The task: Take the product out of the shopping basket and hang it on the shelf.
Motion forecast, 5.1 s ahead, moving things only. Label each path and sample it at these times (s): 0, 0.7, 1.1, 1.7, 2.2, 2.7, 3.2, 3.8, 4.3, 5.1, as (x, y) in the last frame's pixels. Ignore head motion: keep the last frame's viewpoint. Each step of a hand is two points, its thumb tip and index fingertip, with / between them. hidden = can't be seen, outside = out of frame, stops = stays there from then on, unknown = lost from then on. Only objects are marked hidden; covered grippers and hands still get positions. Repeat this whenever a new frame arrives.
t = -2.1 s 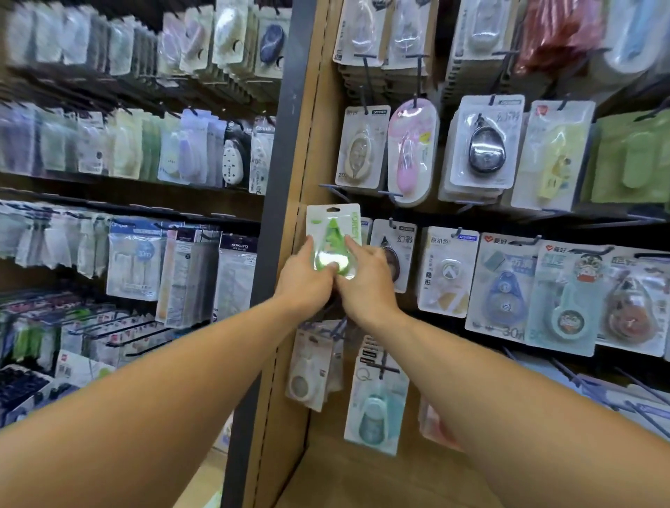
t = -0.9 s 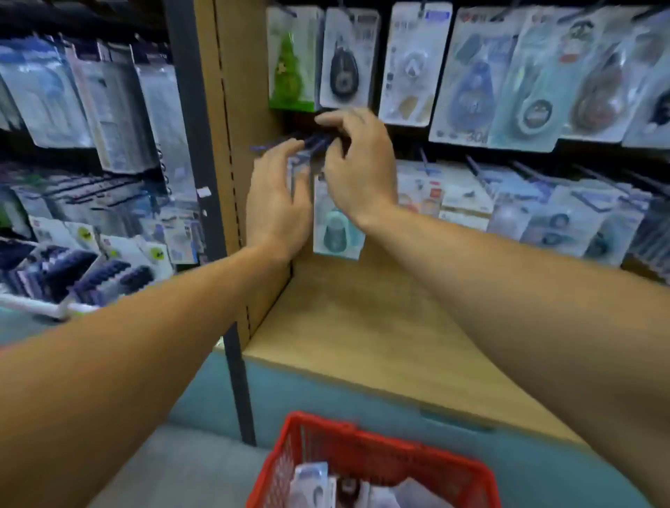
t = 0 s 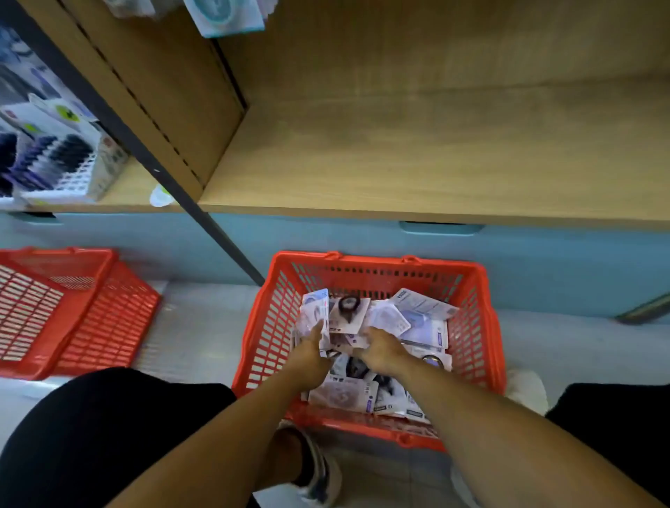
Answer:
pale lavender correction tape pack: (385, 317) (385, 317) (385, 317) (385, 317) (385, 317) (382, 321) (382, 317) (341, 320) (346, 325) (356, 374)
white and yellow correction tape pack: (340, 394) (340, 394) (340, 394) (339, 396) (314, 326) (299, 333) (297, 336) (291, 338) (290, 338) (293, 333)
large white correction tape pack with red logo: hidden (325, 338) (315, 325) (289, 342) (274, 318) (276, 311) (277, 309) (272, 308) (270, 309) (278, 302)
left hand: (327, 358)/(321, 320) (314, 349)/(302, 313) (319, 342)/(308, 341) (299, 335)/(288, 332) (288, 308)/(273, 309) (315, 337)/(283, 315) (314, 340)/(282, 316) (310, 338)/(276, 315) stops
right hand: (341, 348)/(357, 336) (348, 343)/(346, 342) (347, 306)/(348, 306) (373, 385)/(365, 380) (332, 331)/(331, 341) (372, 327)/(386, 334) (379, 329)/(382, 333) (359, 324)/(359, 329) (353, 331)/(361, 333) (353, 369)/(371, 349)

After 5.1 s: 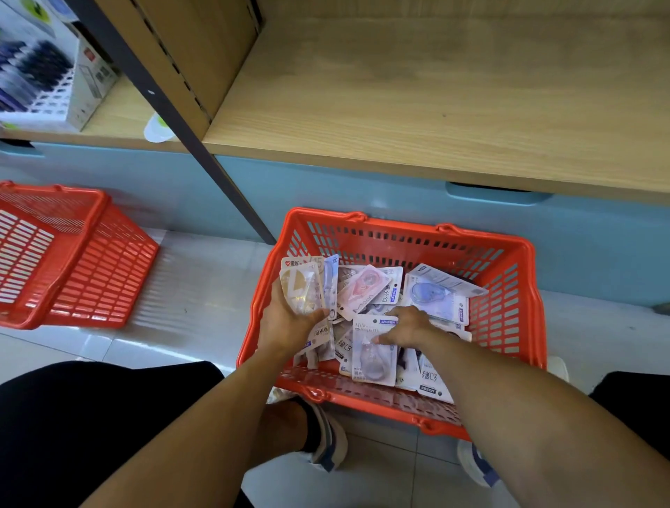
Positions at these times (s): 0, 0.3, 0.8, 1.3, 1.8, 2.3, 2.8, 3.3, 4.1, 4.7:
pale lavender correction tape pack: (375, 350) (365, 359) (407, 276) (457, 27) (516, 83) (446, 128) (481, 75) (417, 38) (432, 10) outside
black correction tape pack: hidden hidden hidden (345, 85) (424, 126) (434, 216) (431, 162) (424, 206) (360, 121) (348, 73)
black correction tape pack: hidden hidden hidden hidden (367, 53) hidden hidden hidden (304, 48) (279, 39)
white and yellow correction tape pack: (307, 301) (307, 303) (281, 271) (245, 58) (271, 51) (314, 90) (352, 106) (323, 93) (255, 34) (204, 26)
large white correction tape pack with red logo: (292, 265) (291, 267) (253, 235) (345, 199) outside (340, 208) (397, 247) (390, 238) (385, 212) (355, 194)
left hand: (328, 308)/(288, 276) (327, 308)/(290, 277) (311, 266)/(263, 250) (328, 69)/(312, 40) (323, 57)/(269, 32) (355, 76)/(330, 63) (417, 77)/(410, 89) (401, 92)/(392, 85) (371, 41)/(376, 41) (381, 55)/(298, 31)
right hand: (368, 341)/(386, 321) (368, 366)/(378, 327) (419, 276)/(419, 263) (466, 56)/(447, 54) (512, 91)/(494, 70) (445, 115)/(428, 121) (476, 81)/(457, 95) (374, 64)/(404, 23) (409, 54)/(420, 21) (407, 20)/(434, 10)

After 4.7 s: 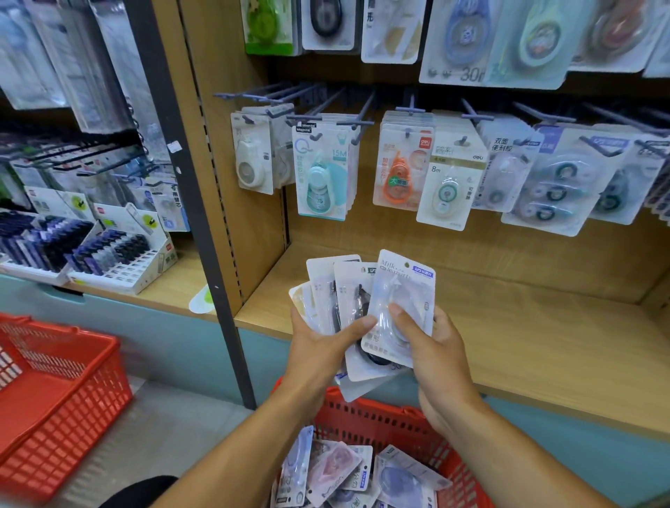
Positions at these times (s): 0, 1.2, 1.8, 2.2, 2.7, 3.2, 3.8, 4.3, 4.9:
pale lavender correction tape pack: (400, 308) outside outside outside stops
black correction tape pack: (359, 319) (280, 100) (240, 74) (217, 74) (186, 53) outside outside outside outside
black correction tape pack: (326, 299) (238, 117) (216, 106) (206, 110) (194, 113) (241, 139) (228, 130) (240, 131) (221, 136)
white and yellow correction tape pack: (304, 306) (217, 141) (203, 134) (197, 139) (184, 144) (177, 147) (170, 141) (180, 141) (163, 148)
large white correction tape pack with red logo: (358, 389) (300, 251) (295, 239) (293, 237) (283, 233) (289, 225) (280, 218) (286, 213) (270, 215)
left hand: (378, 321)/(333, 291) (323, 157)/(271, 118) (300, 139)/(262, 105) (290, 133)/(262, 99) (269, 117)/(254, 99) (238, 112)/(227, 111) (224, 102)/(214, 102) (235, 112)/(224, 105) (215, 104)/(216, 111)
right hand: (390, 307)/(402, 298) (377, 18)/outside (382, 24)/outside (297, 50)/(311, 13) (277, 186)/(299, 102) (288, 88)/(313, 30) outside (302, 16)/outside (232, 32)/(241, 19)

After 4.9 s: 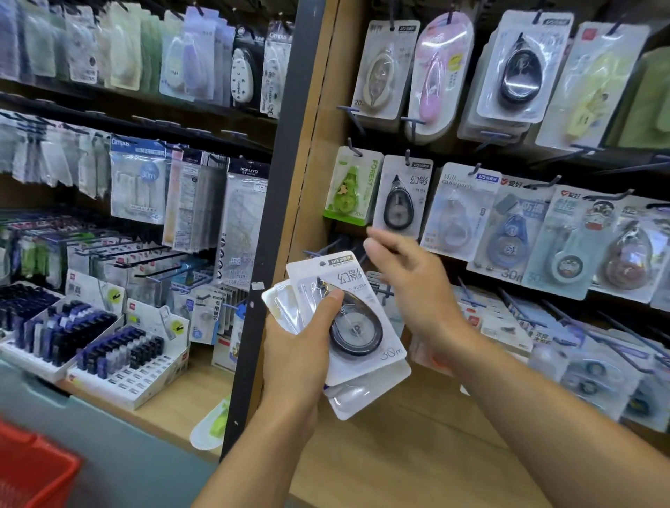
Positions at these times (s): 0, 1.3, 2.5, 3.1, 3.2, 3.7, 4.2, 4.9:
black correction tape pack: (348, 317) (414, 190) (396, 194) (403, 197) stops
white and yellow correction tape pack: (282, 308) (343, 334) (330, 322) (347, 329) (344, 330) (425, 287) (411, 337) (359, 301)
large white correction tape pack with red logo: (366, 390) (376, 388) (370, 378) (373, 403) (375, 398) (368, 356) (382, 374) (339, 344)
left hand: (348, 291)/(325, 280) (363, 319)/(336, 299) (349, 308)/(323, 287) (373, 319)/(355, 300) (373, 321)/(361, 305) (371, 338)/(355, 315) (402, 324)/(379, 302) (338, 310)/(330, 290)
right hand: (368, 240)/(367, 225) (395, 208)/(421, 174) (383, 225)/(389, 198) (357, 367)/(372, 296) (372, 353)/(386, 299) (464, 257)/(476, 243) (393, 265)/(405, 244) (355, 323)/(353, 268)

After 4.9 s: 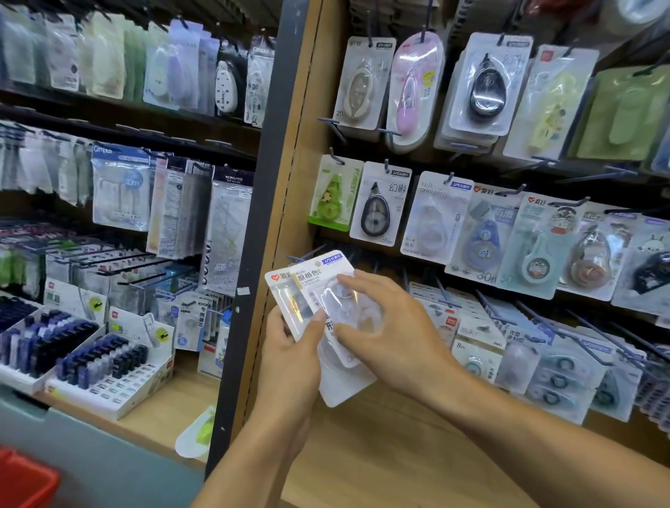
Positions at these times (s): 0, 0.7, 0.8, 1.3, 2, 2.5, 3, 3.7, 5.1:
white and yellow correction tape pack: (340, 304) (386, 197) (387, 197) (379, 201) (403, 193) (403, 193) (403, 193) (403, 193) hidden
large white correction tape pack with red logo: (322, 346) (340, 330) (341, 329) (339, 329) (373, 330) (420, 248) (446, 223) (437, 224) hidden
left hand: (322, 313)/(314, 294) (328, 306)/(316, 290) (326, 305)/(316, 289) (325, 307)/(315, 291) (365, 317)/(358, 292) (414, 248)/(383, 226) (451, 234)/(424, 205) (430, 241)/(416, 211) outside
right hand: (337, 325)/(335, 273) (375, 209)/(394, 178) (375, 206)/(397, 176) (379, 225)/(388, 192) (386, 336)/(401, 290) (450, 268)/(460, 230) (469, 243)/(483, 210) (449, 252)/(466, 214) outside

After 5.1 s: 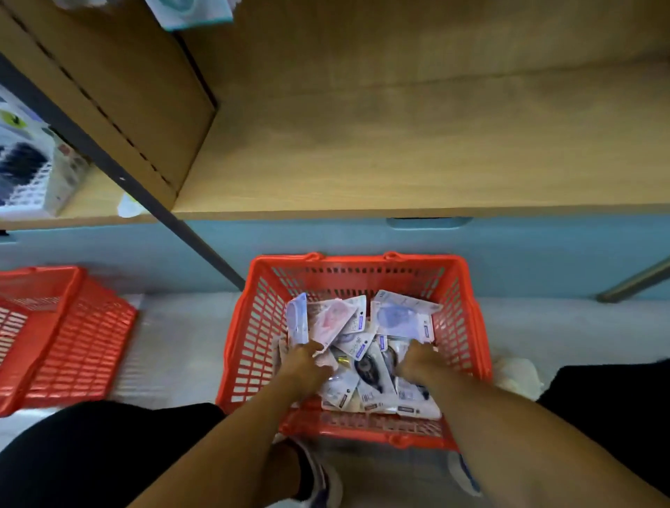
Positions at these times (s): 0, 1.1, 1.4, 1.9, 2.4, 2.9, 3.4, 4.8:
black correction tape pack: (415, 390) (377, 371) (349, 361) (321, 357) (317, 345) (316, 330) (312, 326) (297, 338)
black correction tape pack: (373, 375) (373, 375) (373, 375) (373, 375) (360, 367) (371, 353) (355, 341) (314, 341)
left hand: (332, 369)/(321, 350) (319, 389)/(310, 362) (339, 370)/(327, 328) (322, 368)/(313, 364) (318, 356)/(311, 346) (319, 339)/(311, 332) (313, 332)/(310, 325) (325, 349)/(312, 340)
right hand: (394, 364)/(415, 342) (363, 372)/(391, 365) (358, 377)/(351, 356) (379, 367)/(416, 343) (365, 392)/(392, 386) (387, 370)/(391, 364) (357, 307)/(363, 302) (365, 397)/(370, 398)

